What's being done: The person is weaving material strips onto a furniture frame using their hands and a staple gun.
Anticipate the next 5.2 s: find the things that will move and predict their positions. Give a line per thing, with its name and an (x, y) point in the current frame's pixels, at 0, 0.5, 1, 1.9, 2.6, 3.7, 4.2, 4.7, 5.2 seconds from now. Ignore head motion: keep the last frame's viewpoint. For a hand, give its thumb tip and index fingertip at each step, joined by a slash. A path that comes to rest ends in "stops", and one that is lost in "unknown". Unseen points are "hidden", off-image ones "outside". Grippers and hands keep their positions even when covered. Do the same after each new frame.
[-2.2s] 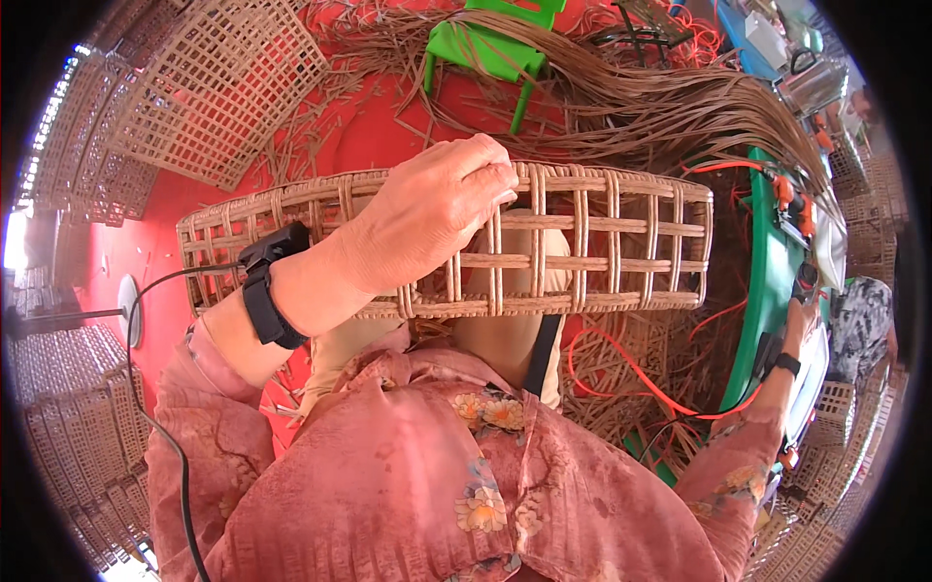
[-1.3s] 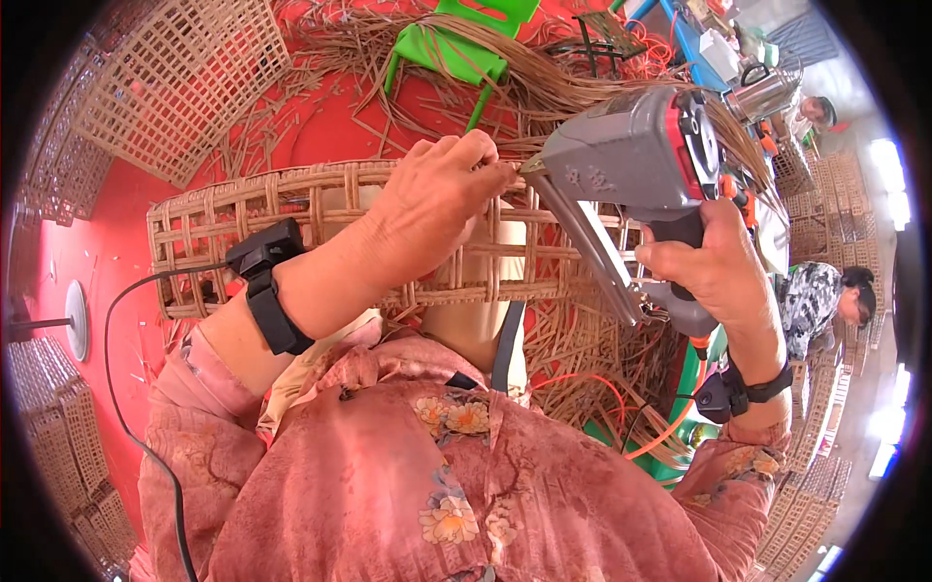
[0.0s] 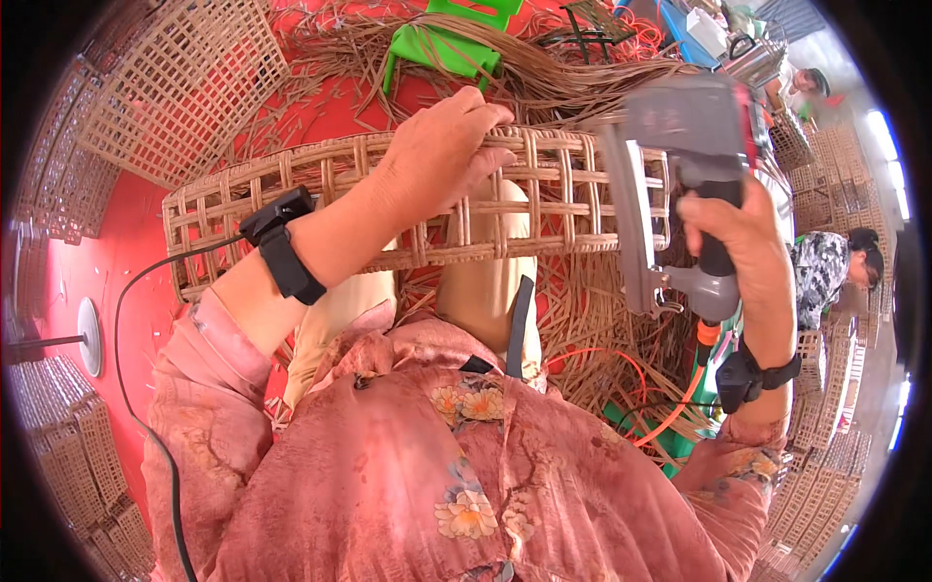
woven wicker furniture frame: (422, 201) (474, 172) (458, 152) (459, 137) (462, 92) (351, 95) (414, 93) (418, 97) (411, 192)
gray pneumatic staple gun: (687, 167) (756, 230) (737, 242) (735, 256) stops
short tan weaving strip: hidden hidden hidden hidden (554, 206) (380, 244) (397, 173) (408, 149) (418, 146)
left hand: (501, 151)/(506, 119) (489, 120)/(491, 108) (496, 93)/(490, 84) (349, 63)/(339, 50) (358, 41)/(354, 31) (344, 224)/(334, 221) (216, 106)/(208, 97) (224, 115)/(214, 97) (257, 256)/(228, 211)
right hand: (685, 202)/(689, 190) (752, 239)/(765, 222) (722, 247)/(738, 247) (480, 236)/(483, 220) (562, 227)/(545, 230) (395, 273)/(374, 252) (416, 202)/(404, 195) (410, 162)/(405, 152) (415, 174)/(405, 174)

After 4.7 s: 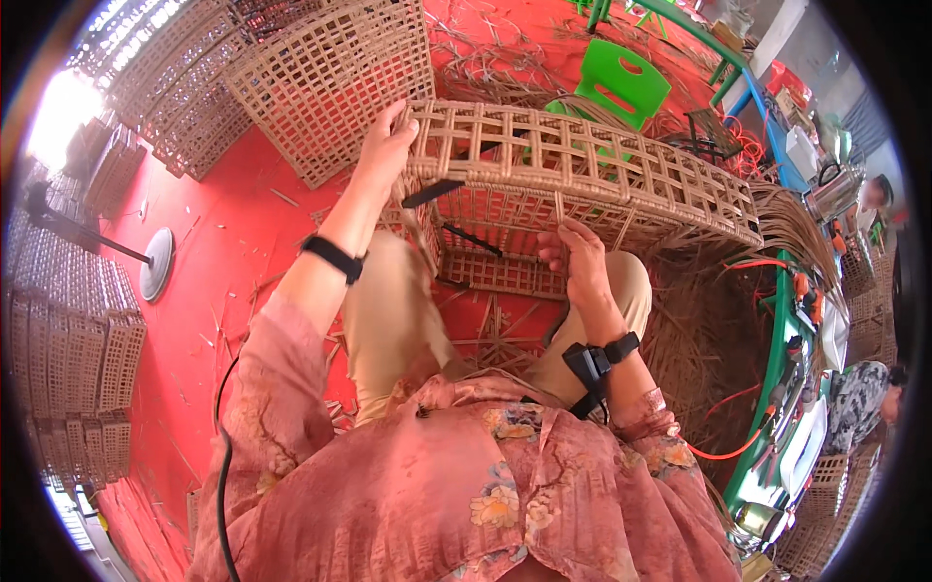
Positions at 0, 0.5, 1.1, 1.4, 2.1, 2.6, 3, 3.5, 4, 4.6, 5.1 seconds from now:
woven wicker furniture frame: (582, 175) (581, 250) (602, 283) (615, 281) (595, 290) stops
short tan weaving strip: (561, 215) (576, 216) (600, 216) hidden hidden hidden hidden hidden hidden hidden hidden
left hand: (416, 123)/(404, 103) (436, 255)/(413, 206) (586, 216)/(568, 219) (595, 220)/(569, 227) (594, 222)/(583, 224) (591, 219)/(587, 222) (591, 218)/(587, 223) (591, 226)/(586, 223) (590, 222)/(593, 222) (587, 214)/(594, 215) (594, 221)/(601, 227)
right hand: (561, 227)/(555, 217) (575, 238)/(564, 235) (606, 247)/(594, 237) (592, 266)/(581, 251) (594, 279)/(585, 267) (596, 279)/(587, 265) (585, 265)/(587, 257) (585, 267)/(592, 268) (592, 263)/(595, 251) (587, 257)/(587, 251) (601, 248)/(594, 248)

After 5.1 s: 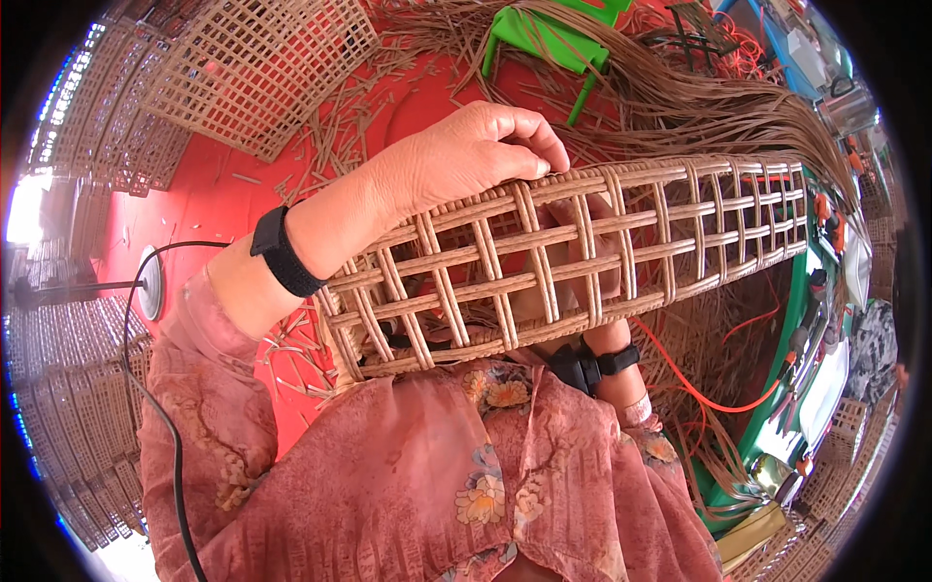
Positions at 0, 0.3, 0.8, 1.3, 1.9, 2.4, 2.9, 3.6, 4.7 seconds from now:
woven wicker furniture frame: (565, 258) (568, 257) (567, 255) (561, 244) (558, 245) (560, 250) (578, 250) stops
left hand: (544, 168)/(558, 172) (558, 169)/(568, 173) (556, 170)/(562, 178) (556, 146)/(550, 155) (553, 154)/(536, 144) (562, 176)/(546, 153) (552, 186)/(555, 173) (559, 201)/(576, 148) (537, 208)/(538, 182)
right hand: (565, 196)/(556, 195) (548, 214)/(552, 197) (561, 205)/(554, 188) (563, 201)/(555, 188) (559, 203)/(561, 186) (572, 199)/(558, 196) (565, 202)/(554, 196) (566, 199)/(553, 201) (568, 213)/(551, 192)

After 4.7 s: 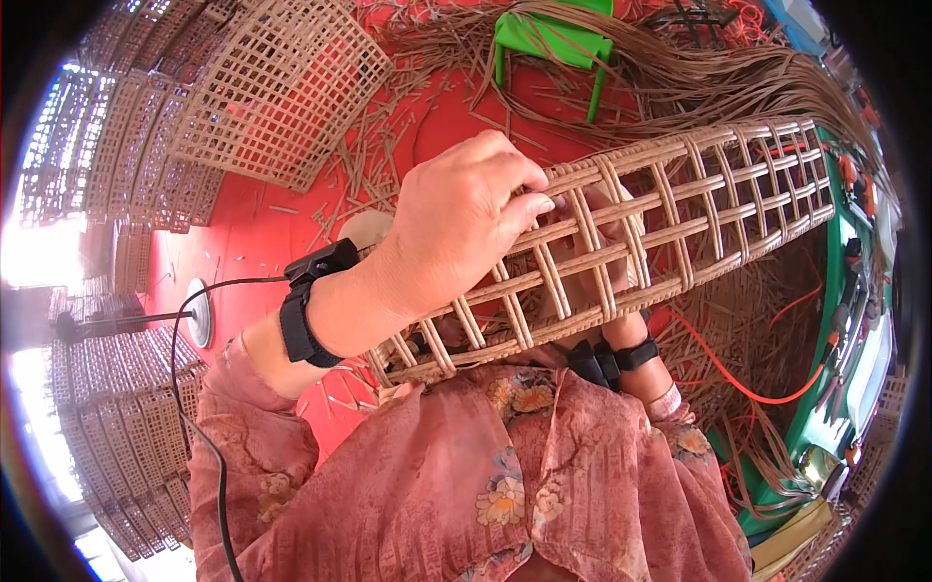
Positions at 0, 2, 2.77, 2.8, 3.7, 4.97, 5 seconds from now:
woven wicker furniture frame: (594, 247) (617, 263) (556, 291) (544, 289) (496, 311) (559, 251) (569, 238)
gray pneumatic staple gun: (853, 288) (859, 269) (864, 311) (827, 286) (636, 246) (851, 287) (863, 300)
left hand: (535, 211)/(532, 186) (529, 240)/(552, 218) (531, 261)/(568, 216) (529, 262)/(564, 217) (536, 262)/(559, 217) (528, 202)/(560, 152) (524, 195)/(557, 148)
right hand: (578, 211)/(560, 193) (847, 292)/(866, 286) (848, 355)/(866, 316) (828, 353)/(845, 310) (732, 308)/(743, 208) (841, 324)/(847, 286) (848, 320)/(850, 291)

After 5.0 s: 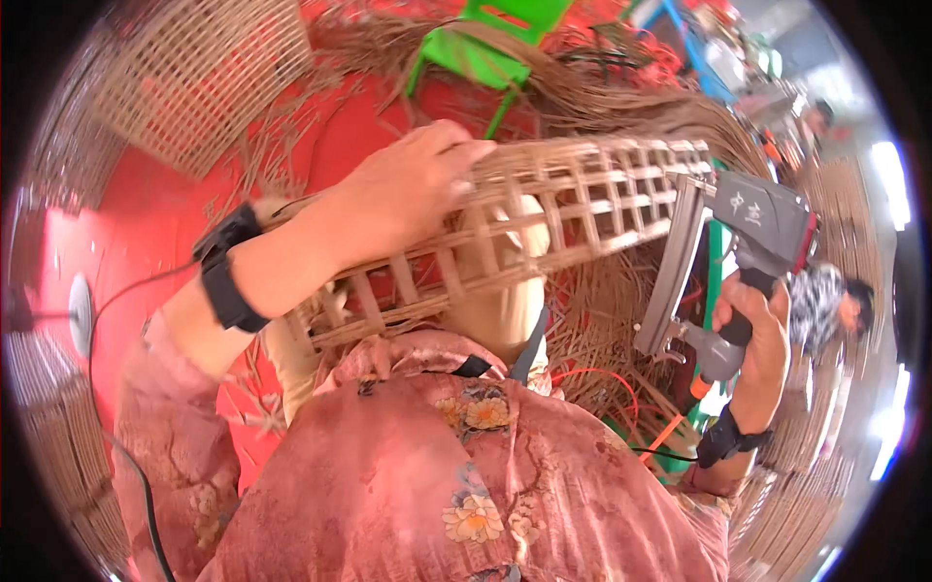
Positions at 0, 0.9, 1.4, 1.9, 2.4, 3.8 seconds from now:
woven wicker furniture frame: (481, 226) (521, 133) (523, 134) (511, 130) stops
gray pneumatic staple gun: (743, 255) (736, 290) (744, 300) stops
left hand: (443, 186)/(478, 147) (382, 97)/(407, 83) (389, 91)/(413, 80) (394, 91)/(417, 78) (391, 92)/(413, 79) (395, 91)/(407, 77)
right hand: (730, 280)/(730, 263) (716, 290)/(735, 283) (710, 290)/(733, 281) (542, 283)/(560, 254) (475, 264)/(501, 222) (477, 262)/(499, 224)

